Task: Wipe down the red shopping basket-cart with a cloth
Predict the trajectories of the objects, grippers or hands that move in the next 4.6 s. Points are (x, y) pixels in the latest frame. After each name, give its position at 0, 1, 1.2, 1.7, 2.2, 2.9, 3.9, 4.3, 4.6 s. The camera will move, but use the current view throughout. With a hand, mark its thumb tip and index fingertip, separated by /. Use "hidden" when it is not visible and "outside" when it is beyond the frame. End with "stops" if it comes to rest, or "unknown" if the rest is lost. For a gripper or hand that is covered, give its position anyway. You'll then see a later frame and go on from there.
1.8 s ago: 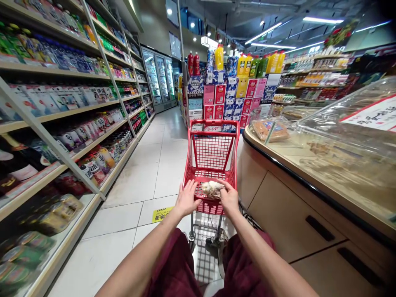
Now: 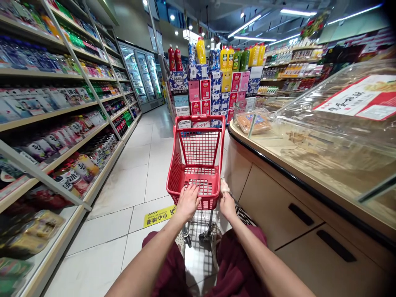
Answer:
red shopping basket-cart: (197, 167) (190, 170) (190, 170) (189, 174) (193, 170) (194, 171) stops
cream cleaning cloth: (224, 187) (192, 201) (189, 205) (219, 192) (214, 198) (196, 210) (187, 220) (185, 208) (202, 217)
left hand: (200, 196)/(201, 187) (191, 205)/(191, 197) (191, 208)/(190, 200) (172, 211)/(177, 193) (164, 209)/(173, 191) (165, 215)/(173, 194) (167, 227)/(169, 204) (168, 227)/(170, 205) (180, 229)/(184, 206)
right hand: (223, 199)/(218, 189) (199, 203)/(196, 196) (197, 217)/(198, 204) (216, 209)/(209, 194) (212, 207)/(201, 195) (198, 217)/(192, 210) (190, 218)/(182, 212) (189, 217)/(181, 211) (204, 218)/(198, 212)

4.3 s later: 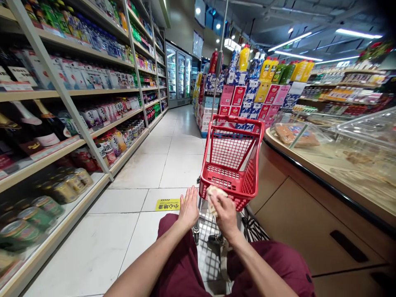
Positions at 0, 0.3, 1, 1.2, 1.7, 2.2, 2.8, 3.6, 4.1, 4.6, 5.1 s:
red shopping basket-cart: (231, 166) (230, 165) (233, 167) (232, 167) (232, 166) (230, 166) (231, 162) (231, 168) (227, 169) (224, 166) (222, 168)
cream cleaning cloth: (214, 197) (231, 210) (242, 213) (246, 209) (238, 215) (211, 190) (226, 186) (234, 192) (227, 191) (253, 189) (230, 191)
left hand: (194, 211)/(198, 190) (207, 216)/(213, 195) (215, 216)/(225, 197) (212, 216)/(222, 197) (207, 214)/(214, 194) (194, 207)/(198, 188) (195, 198)/(202, 181) (207, 203)/(215, 187) (207, 210)/(216, 192) (202, 209)/(210, 188) (196, 208)/(203, 187)
right hand: (217, 207)/(210, 199) (234, 212)/(227, 205) (248, 215)/(240, 206) (250, 214)/(242, 206) (243, 215)/(235, 206) (212, 199)/(206, 191) (228, 201)/(222, 188) (240, 203)/(233, 191) (237, 204)/(229, 192) (245, 201)/(238, 188) (235, 203)/(227, 189)

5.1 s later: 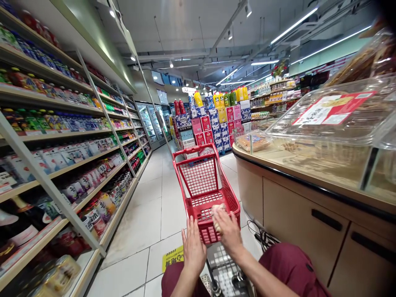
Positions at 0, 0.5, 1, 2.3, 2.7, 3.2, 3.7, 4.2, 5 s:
cream cleaning cloth: (217, 214) (209, 217) (230, 207) (202, 218) (191, 220) (205, 217) (229, 206) (226, 208) (221, 208)
left hand: (195, 245)/(196, 220) (195, 243)/(196, 220) (195, 244)/(193, 221) (187, 223)/(181, 215) (186, 244)/(184, 224) (190, 242)/(190, 221) (194, 242)/(196, 220) stops
right hand: (225, 223)/(214, 212) (222, 224)/(211, 216) (228, 220)/(220, 209) (210, 229)/(200, 220) (197, 230)/(188, 222) (207, 230)/(199, 221) (236, 217)/(225, 205) (229, 217)/(225, 205) (229, 221)/(219, 209)

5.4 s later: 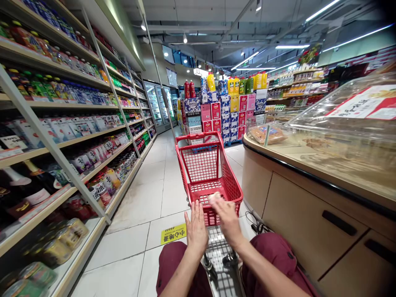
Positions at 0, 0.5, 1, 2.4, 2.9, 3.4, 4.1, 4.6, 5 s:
cream cleaning cloth: (214, 198) (205, 200) (219, 195) (215, 200) (210, 202) (195, 203) (222, 198) (210, 201) (226, 196)
left hand: (197, 225)/(201, 204) (193, 227)/(195, 205) (194, 226)/(196, 204) (195, 226)/(199, 205) (195, 227)/(197, 205) (190, 226)/(188, 206) (193, 226)/(190, 204) (200, 224)/(202, 204) (199, 211)/(199, 205)
right hand: (226, 211)/(215, 200) (220, 212)/(208, 203) (226, 208)/(217, 199) (219, 206)/(213, 197) (221, 212)/(212, 203) (205, 216)/(195, 206) (231, 213)/(221, 199) (225, 214)/(213, 204) (235, 209)/(225, 198)

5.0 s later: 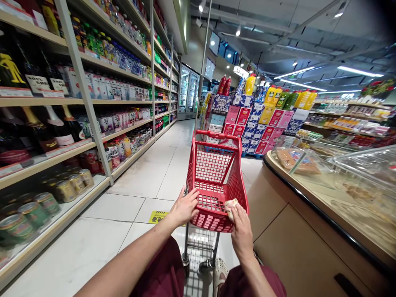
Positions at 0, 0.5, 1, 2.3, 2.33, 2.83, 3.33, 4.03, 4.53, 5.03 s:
red shopping basket-cart: (217, 182) (215, 176) (208, 173) (207, 182) (207, 182) (205, 181) (207, 177) (202, 174) (207, 174) (209, 176)
cream cleaning cloth: (231, 207) (242, 203) (238, 196) (204, 174) (213, 178) (222, 178) (221, 175) (232, 177) (217, 173) (201, 167)
left hand: (199, 210)/(201, 204) (228, 212)/(227, 204) (213, 190)/(214, 181) (173, 184)/(182, 168) (171, 184)/(180, 168) (169, 183)/(180, 167) (174, 180)/(183, 164) (184, 181)/(189, 164) (175, 179)/(180, 161) (167, 179)/(170, 162)
right hand: (236, 224)/(230, 209) (252, 214)/(246, 201) (243, 211)/(240, 198) (210, 191)/(203, 177) (212, 191)/(206, 177) (218, 189)/(213, 176) (223, 188)/(216, 175) (236, 190)/(230, 180) unknown

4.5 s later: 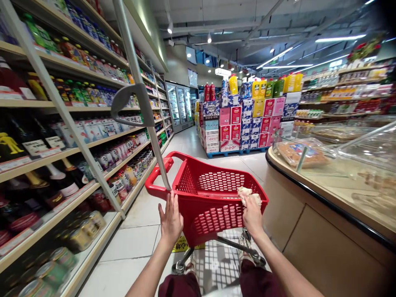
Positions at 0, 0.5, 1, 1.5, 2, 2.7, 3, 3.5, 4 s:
red shopping basket-cart: (209, 200) (211, 201) (211, 206) (214, 204) (211, 201) (212, 202) (213, 201) (218, 202) (215, 204)
cream cleaning cloth: (220, 192) (201, 192) (242, 200) (265, 206) (242, 204) (267, 234) (266, 225) (237, 225) (212, 210)
left hand: (177, 213)/(178, 194) (169, 215)/(168, 198) (187, 215)/(188, 197) (204, 219)/(206, 200) (208, 221)/(208, 201) (210, 222)/(209, 202) (210, 222)/(209, 202) (203, 236)/(204, 216) (187, 242)/(187, 220)

